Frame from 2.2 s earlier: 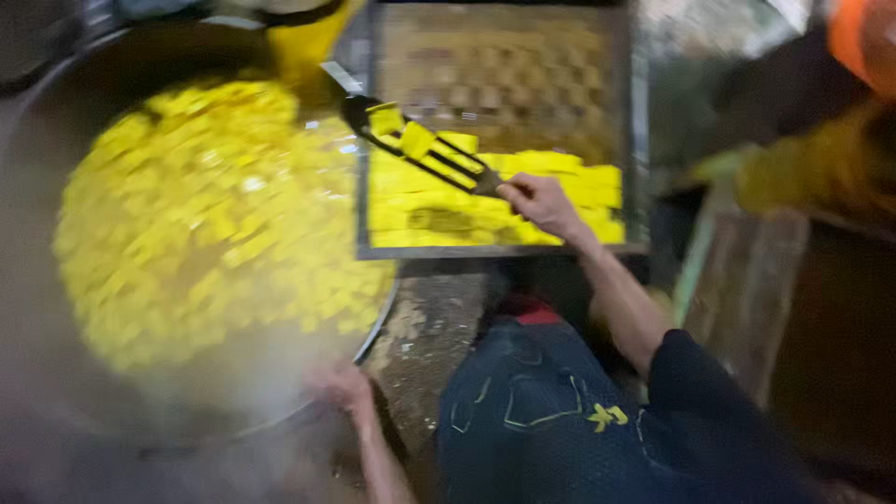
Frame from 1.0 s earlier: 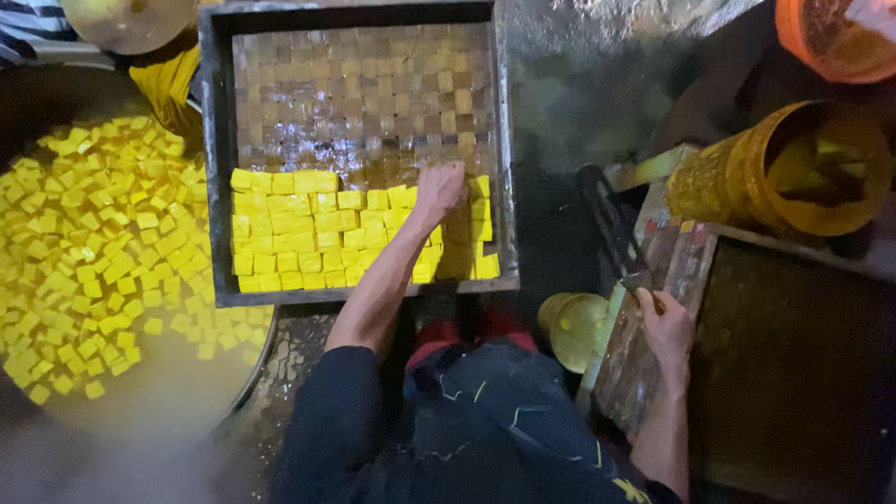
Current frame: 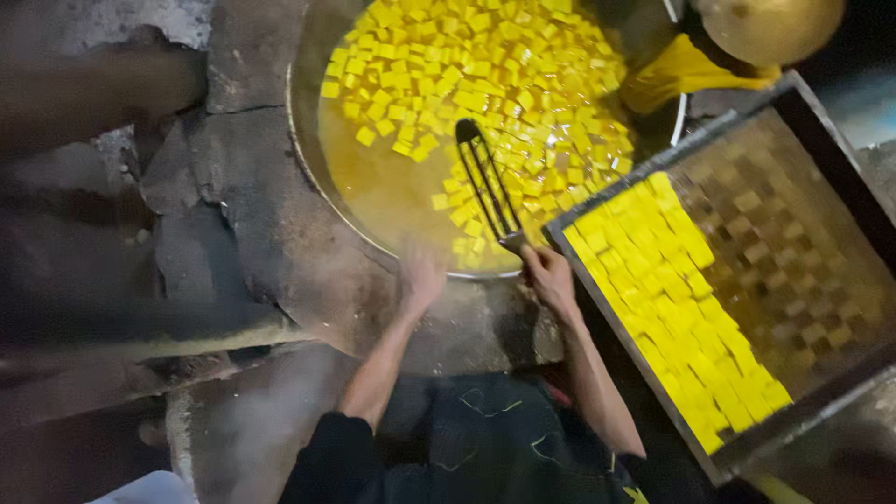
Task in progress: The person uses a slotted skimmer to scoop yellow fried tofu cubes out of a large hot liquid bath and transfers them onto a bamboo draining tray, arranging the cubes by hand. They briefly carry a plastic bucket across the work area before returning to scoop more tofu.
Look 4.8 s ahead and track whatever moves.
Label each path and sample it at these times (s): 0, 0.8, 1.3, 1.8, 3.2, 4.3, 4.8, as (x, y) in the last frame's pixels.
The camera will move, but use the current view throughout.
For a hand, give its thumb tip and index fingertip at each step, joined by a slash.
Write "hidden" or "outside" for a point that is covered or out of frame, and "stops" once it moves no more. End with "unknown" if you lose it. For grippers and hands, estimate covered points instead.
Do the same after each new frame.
black slotted skimmer: (491, 193) (383, 132) (466, 193) (483, 124) (466, 112) (732, 335) (794, 416)
scoop of yellow tofu cubes: hidden (360, 91) (464, 179) (485, 99) (470, 91) (776, 352) (776, 352)
left hand: (451, 253)/(435, 234) (449, 277)/(434, 267) (446, 286)/(436, 266) (443, 287)/(431, 267) (437, 282)/(425, 266) (574, 256)/(577, 241) (649, 226)/(642, 207)
right hand: (524, 247)/(523, 264) (391, 150)/(398, 173) (467, 227)/(464, 245) (472, 143)/(473, 165) (457, 148)/(452, 167) (736, 394)/(755, 401) (786, 494)/outside

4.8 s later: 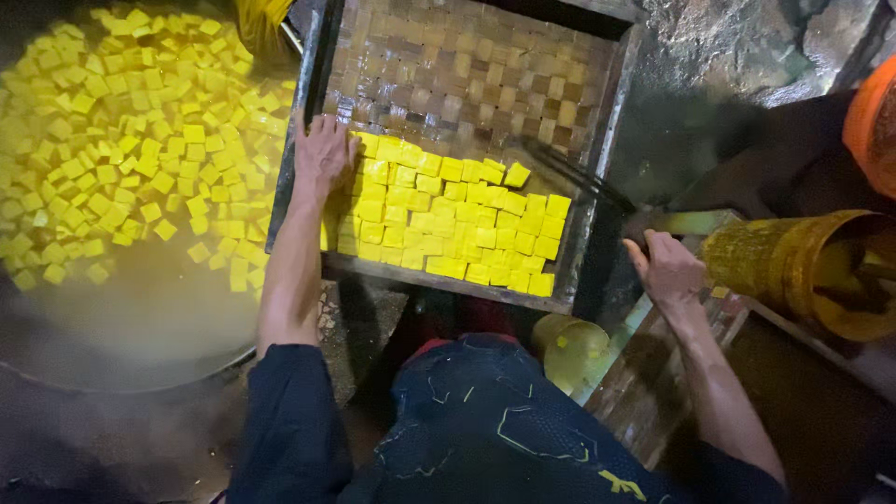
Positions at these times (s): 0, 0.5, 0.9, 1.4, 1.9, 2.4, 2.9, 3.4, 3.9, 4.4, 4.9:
black slotted skimmer: (588, 182) (401, 129) (211, 239) (167, 225) (128, 200) (74, 189) (499, 195) (598, 191) (633, 179) (664, 271) (658, 272)
scoop of yellow tofu cubes: hidden hidden hidden hidden hidden (9, 171) (464, 172) (546, 190) (552, 195) (554, 190) (558, 199)
left hand: (359, 138)/(344, 125) (228, 295)/(191, 290) (236, 322)/(206, 316) (263, 331)/(242, 327) (265, 332)/(246, 330) (245, 328)/(226, 326) (231, 344)/(212, 335) (343, 245)/(331, 233) (534, 199)/(541, 177) (549, 176)/(561, 160) (573, 207)/(590, 177)
right hand: (623, 247)/(643, 240) (445, 209)/(449, 208) (235, 252)/(266, 260) (176, 232)/(207, 242) (133, 218)/(168, 214) (152, 212)/(171, 218) (549, 241)/(559, 235) (643, 229)/(667, 232) (662, 243)/(680, 237) (671, 328)/(681, 328) (664, 333)/(670, 334)

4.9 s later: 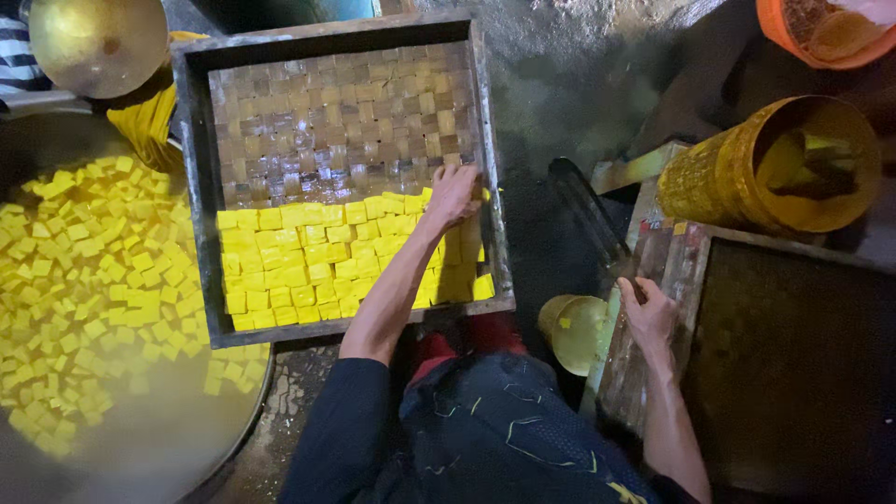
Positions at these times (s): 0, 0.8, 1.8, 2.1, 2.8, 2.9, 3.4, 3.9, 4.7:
black slotted skimmer: (596, 224) (429, 157) (140, 364) (50, 349) (300, 165) (307, 159) (328, 164) (361, 176) (352, 159)
scoop of yellow tofu cubes: hidden hidden hidden (55, 339) (265, 165) (269, 160) (273, 186) (252, 184) (267, 198)
left hand: (482, 195)/(484, 162) (225, 352)/(208, 347) (240, 403)/(223, 401) (240, 410)/(225, 408) (209, 429)/(196, 427) (216, 417)/(206, 414) (250, 370)/(241, 366) (249, 205)/(234, 184) (275, 226)/(263, 206)
right hand: (622, 282)/(632, 281) (474, 220)/(478, 222) (128, 373)/(152, 359) (84, 364)/(111, 364) (331, 178)/(357, 175) (336, 173)/(354, 164) (379, 181)/(392, 168) (416, 202)/(429, 188) (403, 196)/(418, 190)

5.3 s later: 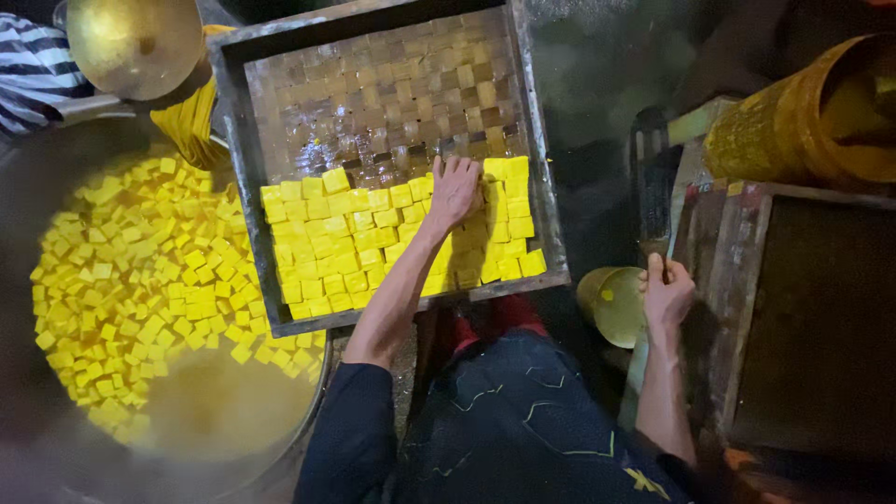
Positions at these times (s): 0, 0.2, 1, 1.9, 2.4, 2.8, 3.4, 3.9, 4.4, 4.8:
black slotted skimmer: (652, 193) (650, 195) (406, 140) (232, 306) (194, 310) (257, 325) (219, 313) (150, 337) (343, 143) (334, 120)
scoop of yellow tofu cubes: hidden hidden hidden hidden (148, 317) (232, 337) (187, 326) (124, 337) (317, 144) (304, 146)
left hand: (479, 173)/(482, 158) (485, 181)/(489, 163) (332, 284)/(307, 268) (310, 393)/(291, 396) (308, 394)/(289, 397) (309, 395)/(291, 398) (307, 397)/(290, 399) (302, 399)/(288, 405) (308, 346)/(289, 342) (327, 332)/(310, 330)
right hand: (654, 254)/(650, 261) (650, 254)/(644, 264) (457, 204)/(458, 210) (234, 313)/(267, 310) (230, 323)/(254, 320) (283, 327)/(310, 323) (223, 319)/(245, 303) (209, 332)/(231, 340) (404, 160)/(419, 157) (385, 140)/(404, 130)

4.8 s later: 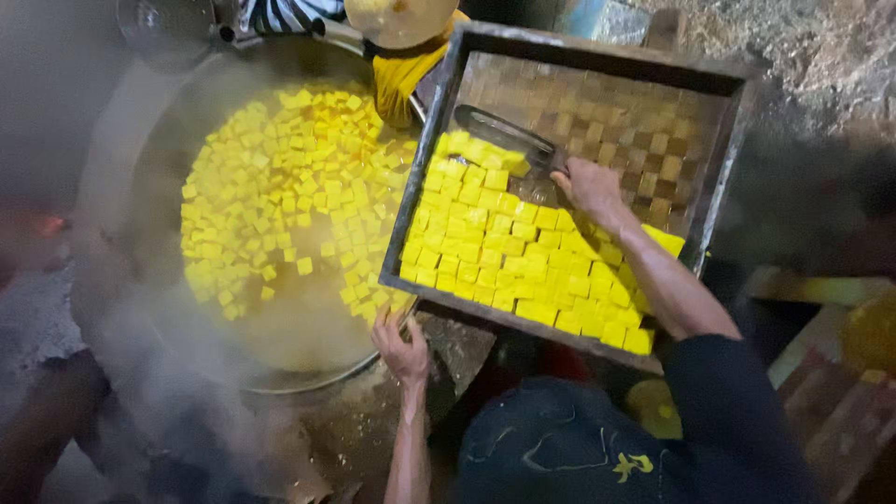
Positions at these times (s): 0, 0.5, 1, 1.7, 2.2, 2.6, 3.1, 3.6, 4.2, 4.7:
black slotted skimmer: (515, 140) (558, 136) (615, 202) (596, 206) (325, 250) (327, 266) (258, 254) (348, 256) (254, 197) (604, 202)
scoop of yellow tofu cubes: hidden hidden hidden hidden hidden hidden (237, 245) (346, 252) (246, 184) (587, 193)
left hand: (413, 319)/(400, 309) (459, 213)/(450, 199) (517, 175)/(528, 155) (503, 219)/(513, 187) (337, 335)/(314, 329) (363, 351)/(339, 342) (372, 362)/(351, 352) (369, 361)/(349, 351) (349, 366)/(329, 358) (335, 419)/(321, 417)
right hand: (551, 178)/(571, 177) (601, 192)/(616, 182) (663, 250)/(680, 239) (645, 257)/(663, 252) (370, 277)/(381, 287) (329, 274)/(352, 273) (271, 258)/(290, 257) (363, 270)/(384, 270) (307, 231)/(317, 246) (659, 245)/(675, 243)

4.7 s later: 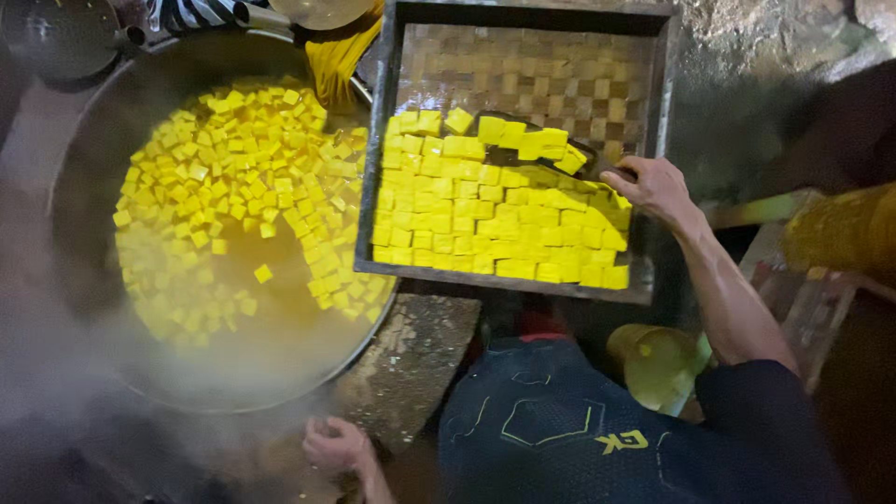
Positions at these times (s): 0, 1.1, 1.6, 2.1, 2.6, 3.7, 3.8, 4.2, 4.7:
black slotted skimmer: (549, 147) (592, 114) hidden hidden hidden hidden hidden (577, 209) (577, 209)
translucent plastic bucket: outside outside outside outside outside outside outside outside (574, 490)
left hand: (327, 417)/(312, 419) (498, 498)/(496, 499) outside outside outside outside outside outside (537, 488)/(544, 458)
right hand: (606, 177)/(619, 174) (641, 152)/(655, 140) (490, 320)/(480, 313) outside outside outside outside outside outside

